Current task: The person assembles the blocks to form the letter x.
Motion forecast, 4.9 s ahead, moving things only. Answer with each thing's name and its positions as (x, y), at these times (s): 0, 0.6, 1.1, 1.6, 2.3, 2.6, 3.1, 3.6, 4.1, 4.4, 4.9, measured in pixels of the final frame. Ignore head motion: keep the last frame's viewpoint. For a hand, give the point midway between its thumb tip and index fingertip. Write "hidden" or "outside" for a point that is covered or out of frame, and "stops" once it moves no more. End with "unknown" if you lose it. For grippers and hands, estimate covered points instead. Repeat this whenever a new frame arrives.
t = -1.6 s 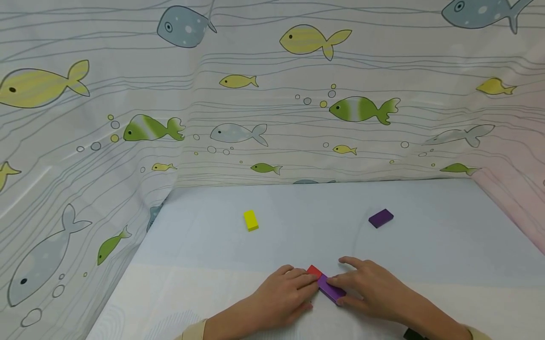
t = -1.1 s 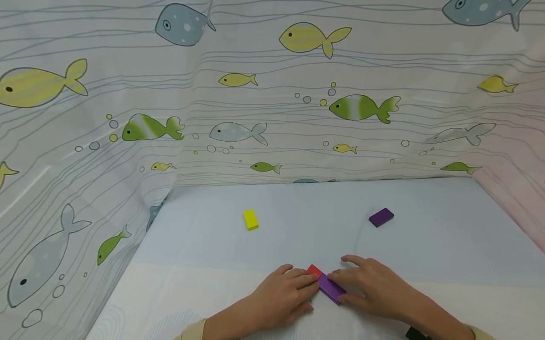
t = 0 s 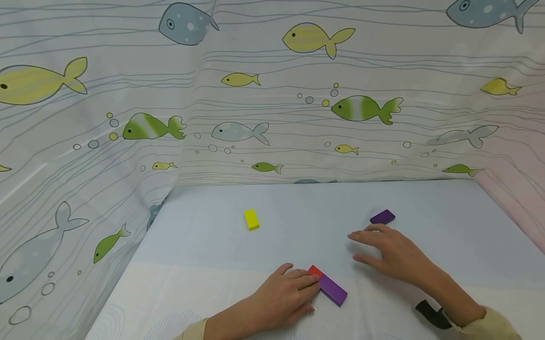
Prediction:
dark purple block: (382, 217) (382, 217) (382, 217) (381, 220) (381, 219) (381, 219) (382, 219) (381, 221) (374, 220) (370, 221) (360, 225)
right hand: (347, 251) (360, 236) (367, 227) (371, 224) (375, 224) (376, 225) (376, 224) (375, 224) (369, 224) (365, 226) (355, 229)

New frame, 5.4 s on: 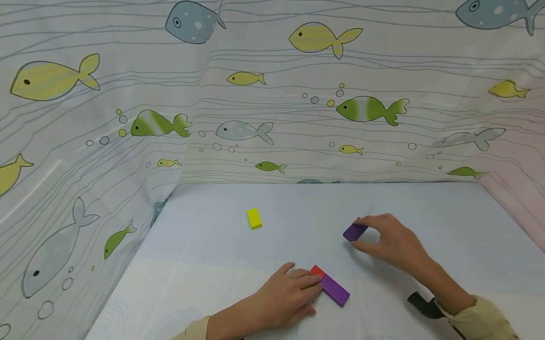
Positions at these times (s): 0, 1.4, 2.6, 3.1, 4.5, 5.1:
dark purple block: (355, 230) (333, 251) (330, 259) stops
right hand: (351, 235) (329, 258) (324, 265) stops

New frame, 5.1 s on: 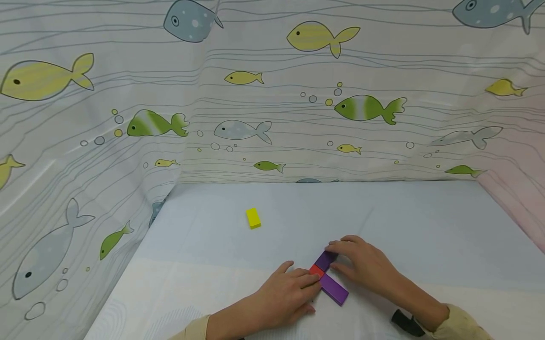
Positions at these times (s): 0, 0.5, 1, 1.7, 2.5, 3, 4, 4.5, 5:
left hand: (315, 301) (315, 301) (315, 301) (314, 301) (310, 288) (294, 269) (262, 236) (251, 226) (247, 222)
right hand: (325, 262) (323, 273) (321, 280) stops

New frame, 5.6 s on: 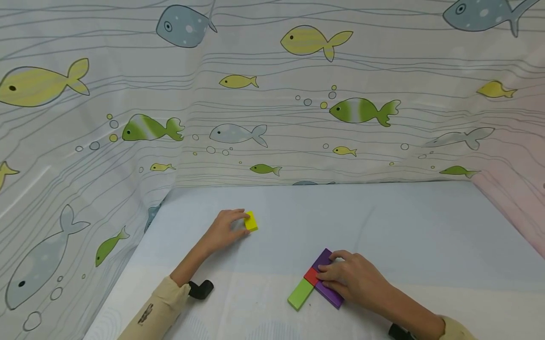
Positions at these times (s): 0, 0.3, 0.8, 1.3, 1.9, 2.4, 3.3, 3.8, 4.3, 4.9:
yellow block: (250, 221) (250, 221) (251, 222) (254, 225) (259, 228) (267, 233) (279, 239) (287, 243) (291, 247) (297, 255)
left hand: (243, 226) (244, 226) (244, 226) (247, 229) (253, 234) (261, 238) (273, 245) (281, 250) (286, 254) (291, 262)

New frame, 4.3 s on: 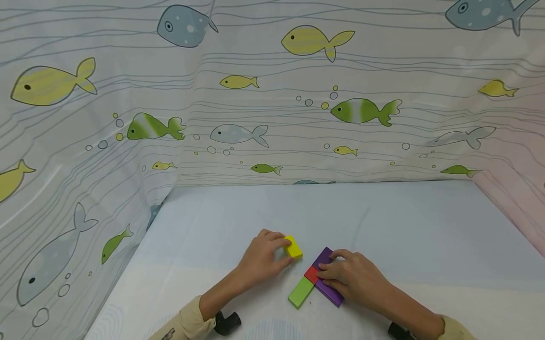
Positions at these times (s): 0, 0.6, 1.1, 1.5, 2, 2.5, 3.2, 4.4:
yellow block: (293, 247) (298, 255) (300, 258) (301, 260) stops
left hand: (288, 254) (293, 263) (295, 267) (295, 269) (296, 274) stops

